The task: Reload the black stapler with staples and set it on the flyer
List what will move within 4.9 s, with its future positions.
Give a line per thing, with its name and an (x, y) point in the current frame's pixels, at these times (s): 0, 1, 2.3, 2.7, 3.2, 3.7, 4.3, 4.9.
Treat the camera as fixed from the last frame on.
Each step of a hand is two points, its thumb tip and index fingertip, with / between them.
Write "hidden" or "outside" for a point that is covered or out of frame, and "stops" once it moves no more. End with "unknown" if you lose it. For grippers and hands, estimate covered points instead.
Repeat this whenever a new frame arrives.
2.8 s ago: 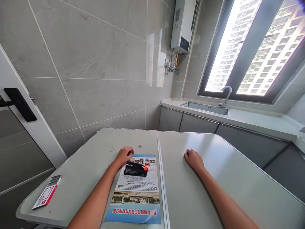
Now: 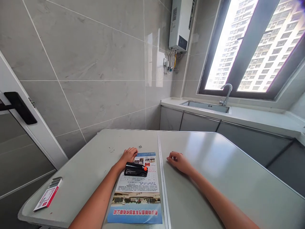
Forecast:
black stapler with orange button: (136, 170) (136, 170) (155, 169) (157, 168) stops
blue and white printed flyer: (138, 184) (139, 183) (162, 182) stops
left hand: (137, 153)/(137, 155) (137, 152)/(137, 154) (144, 158)/(146, 159) (145, 161)/(148, 161) stops
right hand: (168, 158)/(172, 162) (157, 170)/(153, 171) (175, 168)/(173, 170) (177, 171)/(176, 172) (160, 177)/(158, 164) (161, 173)/(162, 169) (160, 172)/(156, 162) (163, 166)/(165, 167)

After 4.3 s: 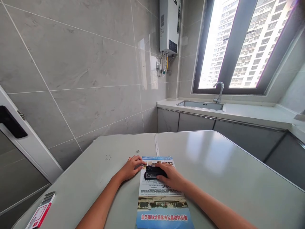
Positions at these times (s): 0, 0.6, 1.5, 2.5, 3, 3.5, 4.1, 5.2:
black stapler with orange button: (156, 172) (157, 172) (158, 170) (158, 170) (158, 170) (159, 163) (161, 162) (159, 174)
left hand: (143, 167)/(147, 165) (143, 167)/(146, 165) (143, 167)/(146, 166) (143, 166)/(146, 166) (143, 167)/(146, 166) (143, 160)/(146, 155) (145, 162)/(146, 161) (149, 165)/(149, 161)
right hand: (158, 177)/(154, 167) (161, 171)/(163, 171) (167, 163)/(171, 169) (169, 166)/(178, 172) (158, 175)/(155, 166) (164, 167)/(156, 164) (166, 164)/(158, 162) (156, 179)/(152, 166)

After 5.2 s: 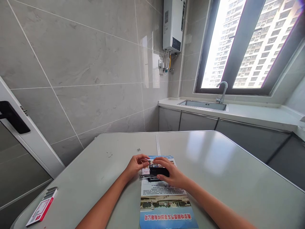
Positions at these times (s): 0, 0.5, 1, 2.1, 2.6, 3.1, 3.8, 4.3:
short silver staple strip: (139, 150) (139, 150) (139, 150) hidden hidden hidden (141, 154) (144, 158)
thin silver staple pieces: (149, 162) (161, 156) (171, 151) (177, 151) (177, 150) hidden hidden (177, 149)
left hand: (150, 163)/(150, 160) (151, 166)/(150, 165) (144, 155)/(143, 160) (139, 157)/(142, 154) (136, 157)/(140, 158) (134, 158)/(140, 157) (142, 155)/(144, 154) (145, 158)/(148, 157)
right hand: (157, 177)/(153, 164) (157, 179)/(150, 167) (172, 151)/(171, 153) (182, 154)/(178, 153) (183, 155)/(178, 151) (180, 154)/(176, 149) (176, 153)/(172, 151) (157, 182)/(152, 169)

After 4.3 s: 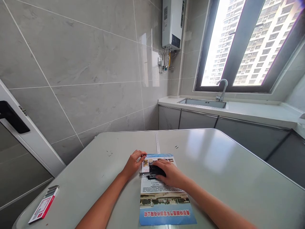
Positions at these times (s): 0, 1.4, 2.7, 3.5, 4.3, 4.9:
black stapler with orange button: (159, 172) (161, 166) (159, 170) (183, 152) (177, 158) (176, 158)
left hand: (145, 156)/(148, 155) (151, 167)/(150, 166) (149, 170)/(150, 167) (147, 163)/(149, 158) (149, 166)/(152, 158) (151, 168)/(152, 160)
right hand: (157, 180)/(152, 167) (162, 169)/(158, 163) (159, 174)/(155, 167) (183, 153)/(182, 151) (174, 163)/(170, 157) (172, 158)/(166, 154)

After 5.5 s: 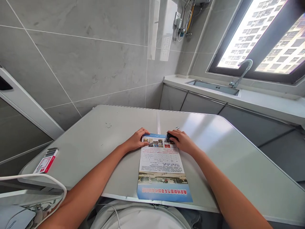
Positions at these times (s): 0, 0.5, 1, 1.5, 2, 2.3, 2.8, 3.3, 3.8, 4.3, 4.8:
black stapler with orange button: (173, 137) (172, 137) (172, 137) (172, 137) (172, 137) (172, 137) (172, 137) (173, 137) (176, 136) (177, 128) (158, 148)
left hand: (150, 144)/(151, 136) (150, 144)/(150, 136) (150, 144)/(151, 136) (150, 144)/(151, 137) (150, 144)/(151, 137) (150, 144)/(150, 137) (150, 144)/(151, 137) (150, 144)/(151, 137) (148, 142)/(149, 135) (148, 141)/(149, 135) (144, 133)/(145, 132)
right hand: (171, 138)/(166, 134) (171, 138)/(166, 134) (171, 138)/(166, 135) (170, 138)/(166, 135) (170, 138)/(166, 135) (170, 138)/(166, 135) (171, 138)/(166, 135) (171, 140)/(167, 141) (178, 140)/(176, 137) (179, 131)/(178, 130) (161, 153)/(161, 148)

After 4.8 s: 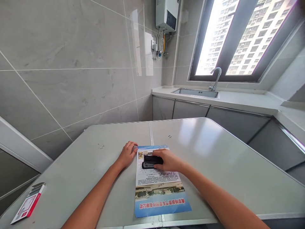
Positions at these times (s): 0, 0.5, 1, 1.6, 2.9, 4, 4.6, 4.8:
black stapler with orange button: (154, 162) (177, 155) stops
blue and white printed flyer: (159, 177) (184, 169) stops
right hand: (156, 166)/(155, 161) (180, 162)/(173, 154) (189, 138)/(192, 142) stops

